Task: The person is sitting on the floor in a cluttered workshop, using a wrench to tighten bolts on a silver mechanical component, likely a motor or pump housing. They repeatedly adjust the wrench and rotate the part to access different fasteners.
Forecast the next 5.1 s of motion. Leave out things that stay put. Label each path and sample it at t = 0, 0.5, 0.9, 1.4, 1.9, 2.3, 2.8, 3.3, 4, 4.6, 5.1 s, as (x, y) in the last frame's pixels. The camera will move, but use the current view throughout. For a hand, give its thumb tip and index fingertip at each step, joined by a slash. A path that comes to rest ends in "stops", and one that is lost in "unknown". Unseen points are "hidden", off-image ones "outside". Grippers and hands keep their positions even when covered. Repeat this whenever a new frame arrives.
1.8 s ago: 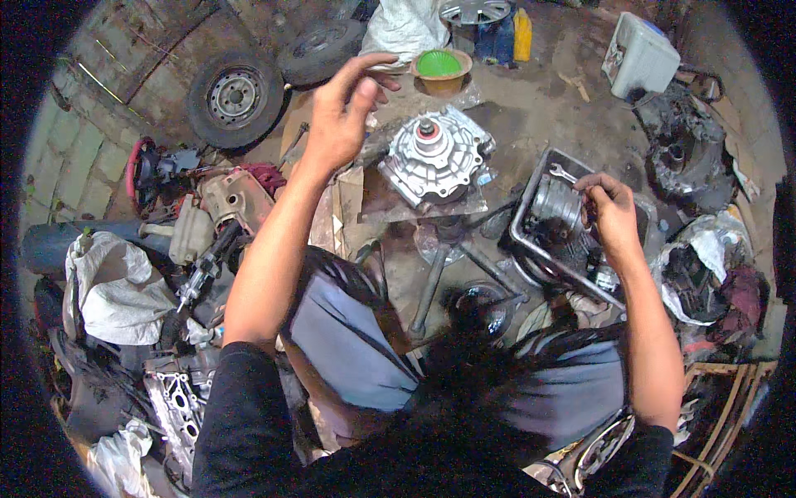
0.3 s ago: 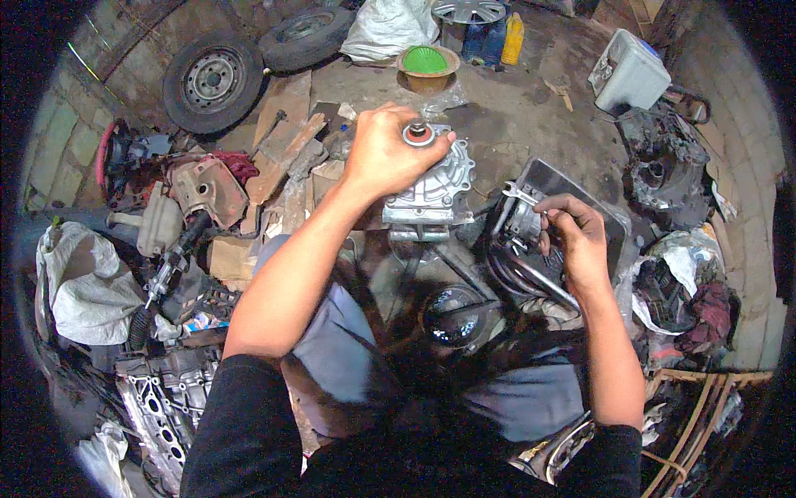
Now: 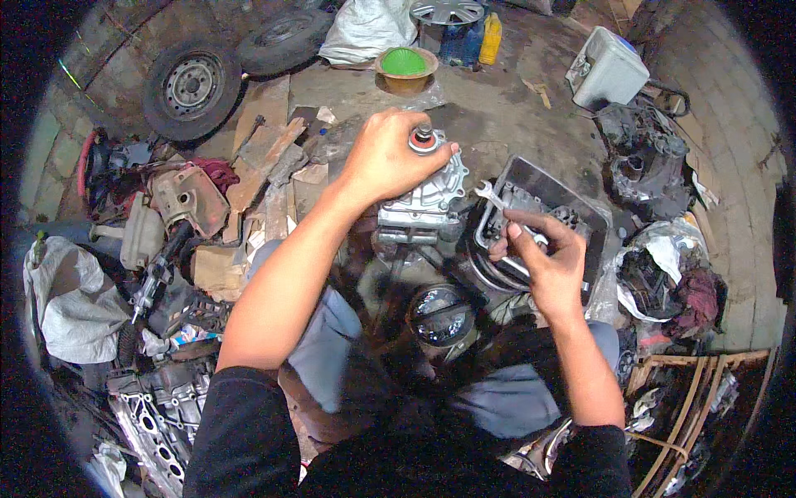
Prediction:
silver open-end wrench: (505, 210) (470, 252) (438, 245) (433, 240) (482, 231) (485, 194) (461, 166) (527, 223) (450, 242) (439, 251) (427, 245)
left hand: (451, 150)/(422, 141) (451, 138)/(429, 136) (394, 89)/(421, 126) (430, 116)/(428, 136) (441, 122)/(434, 138) (444, 122)/(436, 136) (436, 122)/(426, 136) (428, 132)/(421, 136) (376, 94)/(412, 120) (381, 94)/(410, 121) (388, 96)/(411, 121)
right hand: (513, 226)/(506, 218) (478, 268)/(466, 247) (428, 263)/(422, 252) (417, 253)/(407, 241) (495, 238)/(495, 235) (499, 182)/(495, 177) (463, 151)/(463, 150) (513, 218)/(522, 210) (458, 288)/(449, 259) (437, 291)/(422, 265) (423, 286)/(406, 251)

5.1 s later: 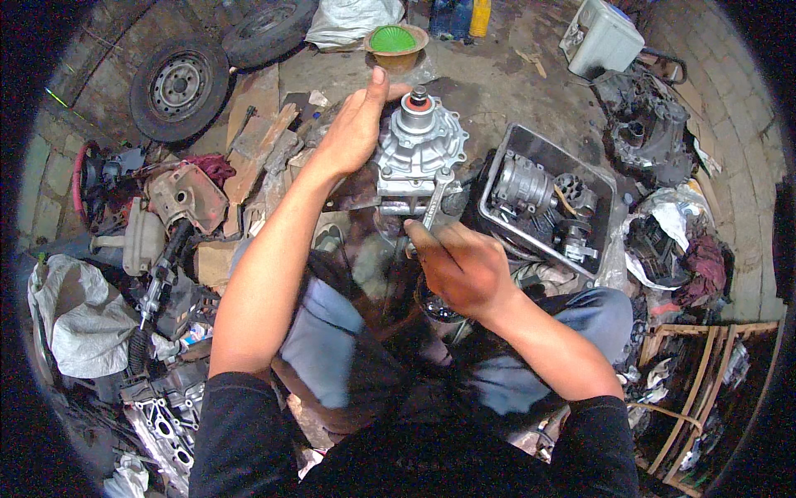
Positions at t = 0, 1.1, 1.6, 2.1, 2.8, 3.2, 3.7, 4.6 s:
silver open-end wrench: (430, 214) (475, 204) (486, 176) (466, 142) (508, 115) (463, 231) (432, 209) (475, 151)
left hand: (377, 63)/(404, 90) (391, 74)/(406, 92) (395, 72)/(412, 101) (394, 69)/(412, 94) (393, 71)/(409, 94) (403, 70)/(416, 98) (407, 72)/(427, 105) (401, 75)/(419, 108)
right hand: (429, 258)/(409, 222) (479, 225)/(472, 212) (496, 175)/(497, 167) (469, 115)/(474, 98) (525, 117)/(515, 118) (457, 237)/(451, 235) (425, 208)/(423, 216) (475, 129)/(483, 128)

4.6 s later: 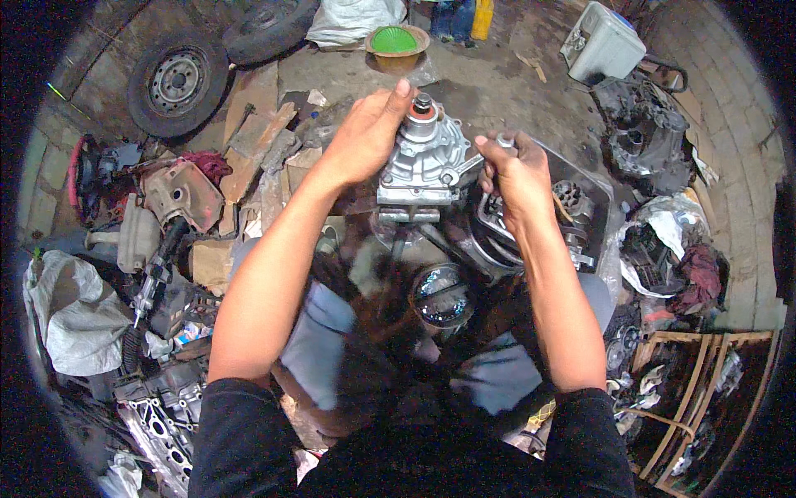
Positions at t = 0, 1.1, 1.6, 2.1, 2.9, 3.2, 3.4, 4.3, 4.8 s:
silver open-end wrench: (476, 159) (435, 224) (435, 221) (482, 188) (509, 154) (499, 206) (501, 218) (488, 210) (476, 221)
left hand: (406, 81)/(422, 114) (408, 78)/(422, 109) (408, 80)/(420, 112) (403, 82)/(423, 114) (397, 77)/(425, 111) (405, 74)/(428, 107) (427, 92)/(428, 93) (431, 187)/(441, 164) (421, 195)/(438, 171)
right hand: (478, 137)/(485, 136) (423, 240)/(422, 239) (429, 215)/(420, 215) (485, 183)/(496, 193) (514, 132)/(505, 145) (506, 189)/(499, 195) (507, 197)/(501, 198) (489, 217)/(493, 203) (473, 234)/(478, 213)

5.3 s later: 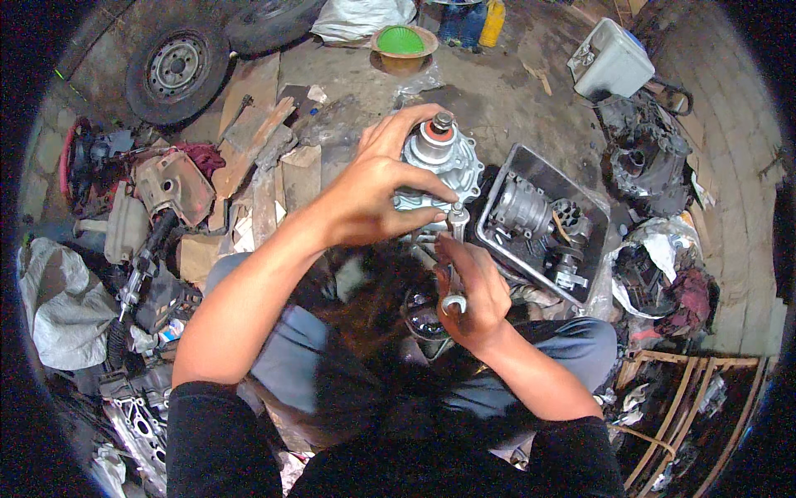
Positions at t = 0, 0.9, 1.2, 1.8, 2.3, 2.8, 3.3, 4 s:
silver open-end wrench: (456, 259) (439, 239) (466, 252) (495, 208) (474, 167) (489, 153) (490, 170) (487, 172)
left hand: (427, 217)/(449, 196) (429, 215)/(448, 196) (430, 214)/(449, 195) (433, 212)/(455, 190) (432, 205)/(447, 190) (419, 172)/(431, 152) stops
right hand: (431, 284)/(450, 241) (437, 266)/(426, 228) (457, 251)/(451, 230) (506, 202)/(492, 200) (472, 160)/(471, 168) (489, 142)/(497, 126) (496, 169)/(503, 130) (477, 172)/(495, 141)

